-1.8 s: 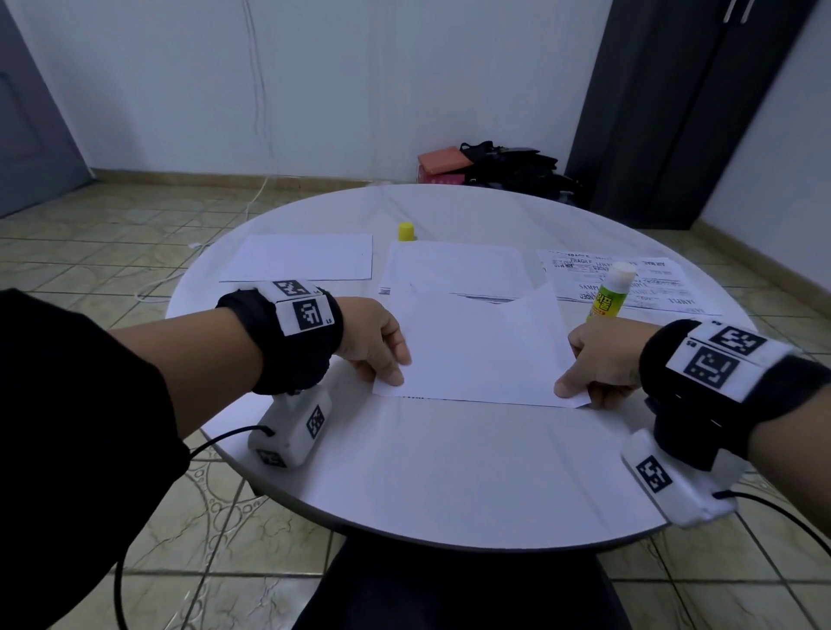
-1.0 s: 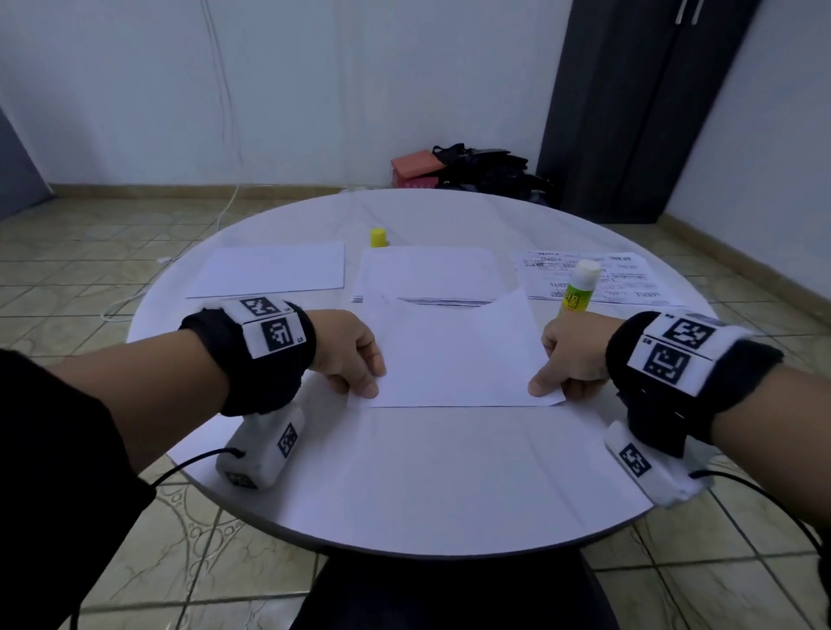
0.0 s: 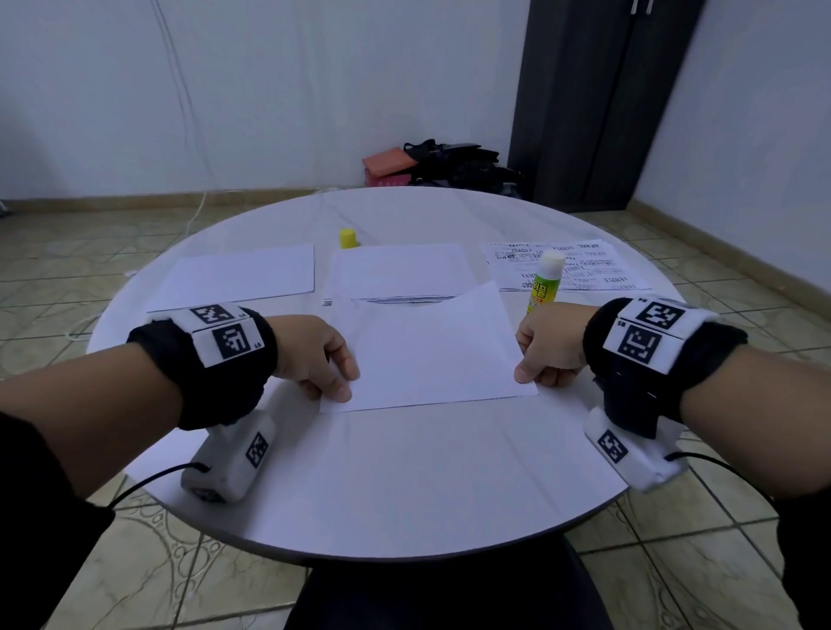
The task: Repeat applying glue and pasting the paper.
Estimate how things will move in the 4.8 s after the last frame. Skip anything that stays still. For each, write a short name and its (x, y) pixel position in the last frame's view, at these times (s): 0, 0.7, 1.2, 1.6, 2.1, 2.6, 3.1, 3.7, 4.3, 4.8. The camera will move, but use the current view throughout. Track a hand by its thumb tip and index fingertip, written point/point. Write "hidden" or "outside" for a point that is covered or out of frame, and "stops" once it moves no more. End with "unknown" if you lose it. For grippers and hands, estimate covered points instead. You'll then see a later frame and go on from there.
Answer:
white paper sheet: (426, 352) (426, 351) (426, 352) (426, 351) (426, 351) (427, 350) (457, 382) (429, 355) (383, 357) (426, 357)
left hand: (351, 398)/(354, 377) (350, 398)/(354, 377) (351, 397)/(355, 377) (350, 397)/(354, 377) (350, 397)/(354, 378) (348, 395)/(344, 378) (513, 379)/(467, 358) (337, 409)/(360, 329) (330, 413)/(339, 336) (332, 414)/(338, 326)
right hand: (520, 376)/(535, 368) (518, 377)/(534, 367) (520, 378)/(535, 368) (520, 379)/(534, 370) (517, 378)/(531, 372) (519, 379)/(527, 370) (519, 366)/(498, 339) (522, 387)/(491, 348) (341, 382)/(343, 362) (476, 381)/(462, 317)

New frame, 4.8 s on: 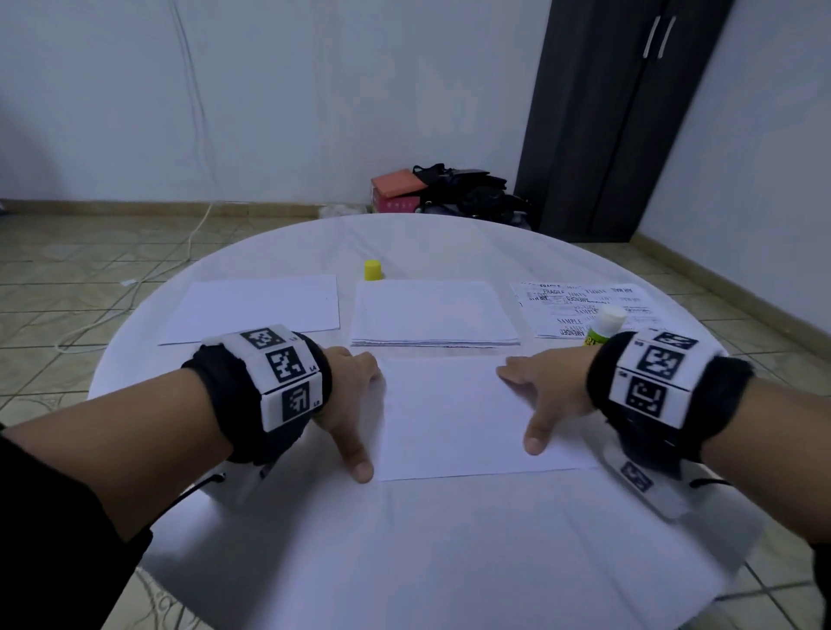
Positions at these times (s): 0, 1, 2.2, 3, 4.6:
white paper sheet: (467, 413) (440, 423) (451, 413) (455, 413) (437, 308)
left hand: (367, 479)/(368, 370) (366, 474)/(374, 366) (399, 464)/(374, 368) (372, 448)/(391, 413) (387, 349)/(364, 315)
right hand: (525, 445)/(502, 366) (453, 460)/(392, 398) (564, 458)/(492, 353) (583, 473)/(526, 393) (477, 356)/(499, 349)

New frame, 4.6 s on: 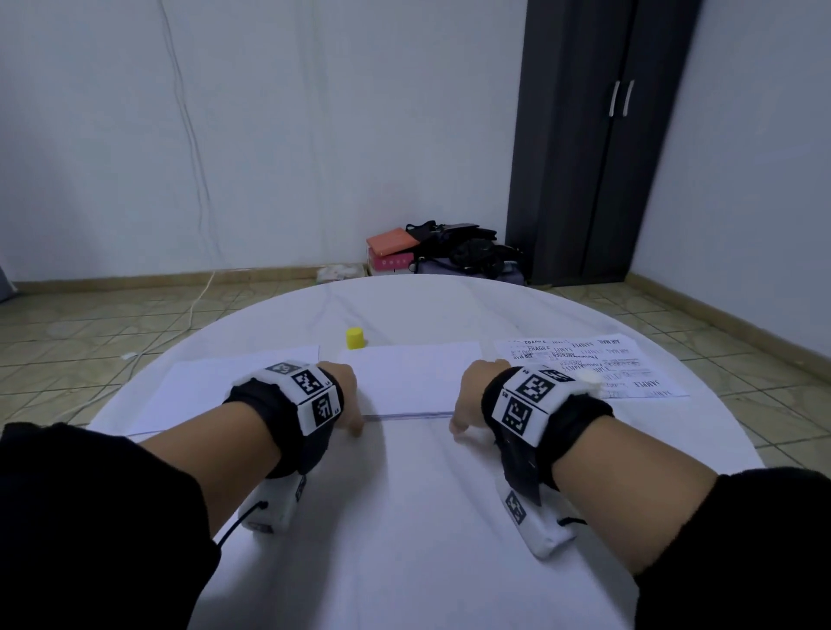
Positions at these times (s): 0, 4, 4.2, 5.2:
white paper sheet: (413, 378) hidden hidden (396, 374)
paper printed with SAMPLE stamps: (587, 365) (584, 352) (582, 351) (572, 346)
left hand: (365, 424)/(343, 388) (541, 369)/(553, 360) (540, 369)/(551, 359) (534, 361)/(543, 359)
right hand: (456, 428)/(477, 420) (650, 367)/(637, 370) (636, 352)/(649, 355) (604, 387)/(619, 390)

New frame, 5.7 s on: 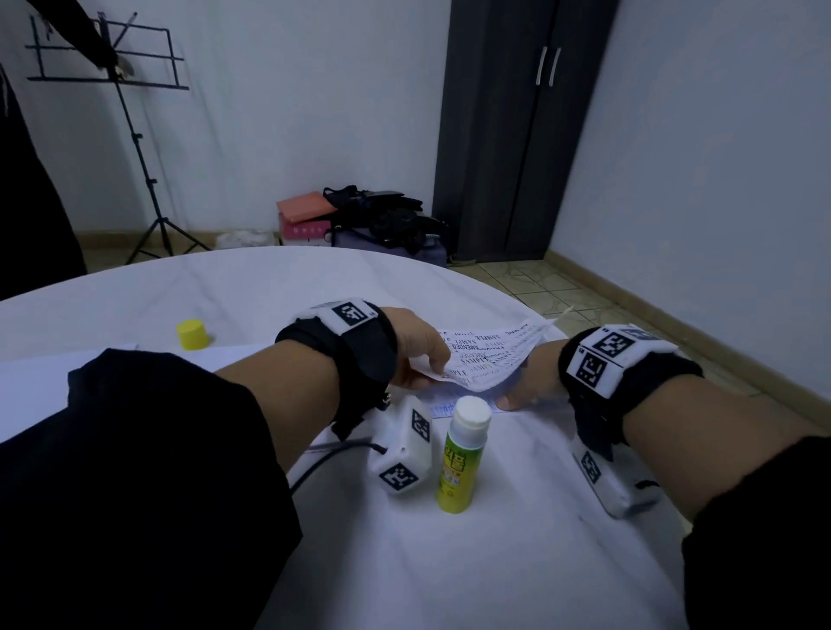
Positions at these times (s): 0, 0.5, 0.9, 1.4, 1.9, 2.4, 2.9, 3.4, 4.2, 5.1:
paper printed with SAMPLE stamps: (478, 356) (435, 344) (328, 421) (287, 595) (249, 627) (206, 629) (267, 603) outside (269, 606) (271, 606)
yellow-green glue stick: (462, 455) (462, 455) (462, 455) (466, 455) (241, 469) (126, 485) (357, 450) outside outside outside
left hand: (430, 376)/(440, 362) (373, 354)/(367, 336) (235, 429)/(228, 415) outside/(165, 560) outside outside outside/(158, 560) outside/(87, 587) outside/(178, 555) outside/(184, 556)
right hand: (492, 408)/(525, 385) (489, 395)/(523, 392) (505, 502)/(491, 418) (453, 473)/(462, 459) (220, 486)/(261, 457) (94, 475)/(168, 450) (349, 439)/(380, 446) outside outside/(430, 627) outside/(450, 628)

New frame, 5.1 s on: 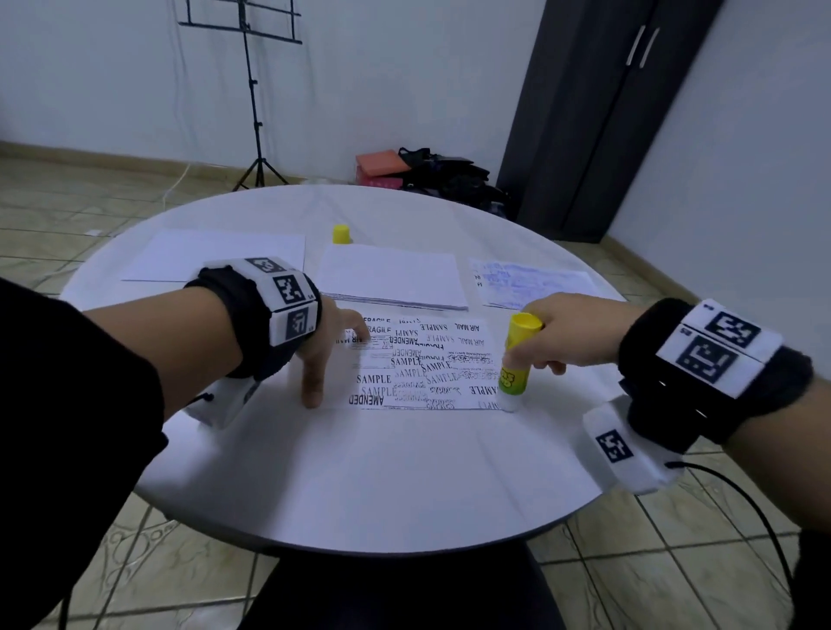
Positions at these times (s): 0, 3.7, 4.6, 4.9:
paper printed with SAMPLE stamps: (415, 362) hidden (407, 385) (407, 385)
white paper sheet: (218, 253) (206, 231) (199, 218) (204, 215)
left hand: (315, 413)/(363, 339) (178, 248)/(175, 259) (141, 240)/(137, 241) (148, 244)/(149, 246)
right hand: (500, 361)/(521, 361) (249, 285)/(258, 277) (274, 232)/(284, 222) (276, 231)/(281, 232)

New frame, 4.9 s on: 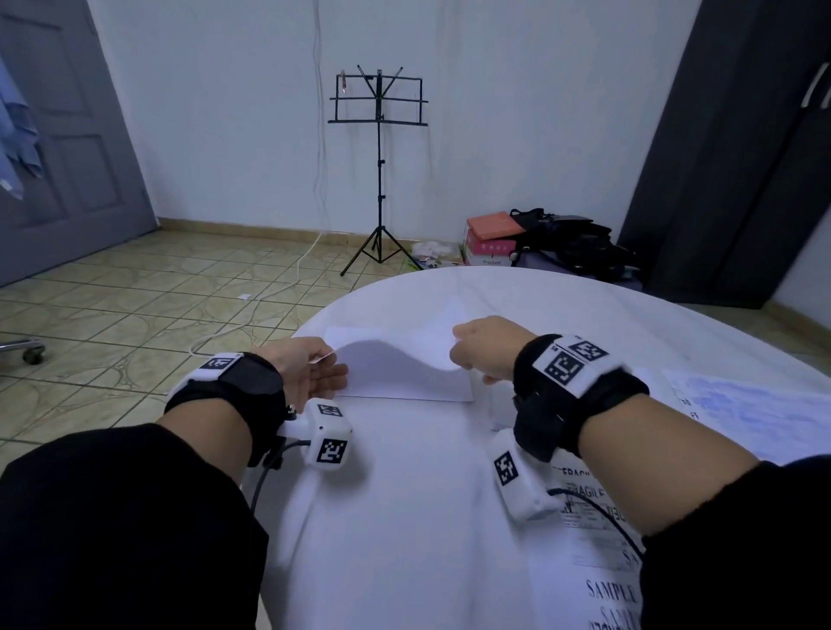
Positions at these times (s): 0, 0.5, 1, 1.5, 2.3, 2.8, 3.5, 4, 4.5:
white paper sheet: (393, 343) (520, 388) (706, 567) (690, 570) (675, 566) (677, 566) (671, 562) (617, 584) (656, 560)
left hand: (324, 358)/(328, 363) (427, 401)/(424, 400) (578, 565)/(594, 485) (564, 586)/(582, 564) (563, 593)/(577, 567) (561, 591)/(572, 569) (554, 589)/(559, 523) (557, 591)/(538, 478) (546, 594)/(528, 473)
right hand: (461, 356)/(457, 349) (643, 418)/(623, 366) outside outside outside outside outside (576, 604)/(560, 525) outside/(706, 515)

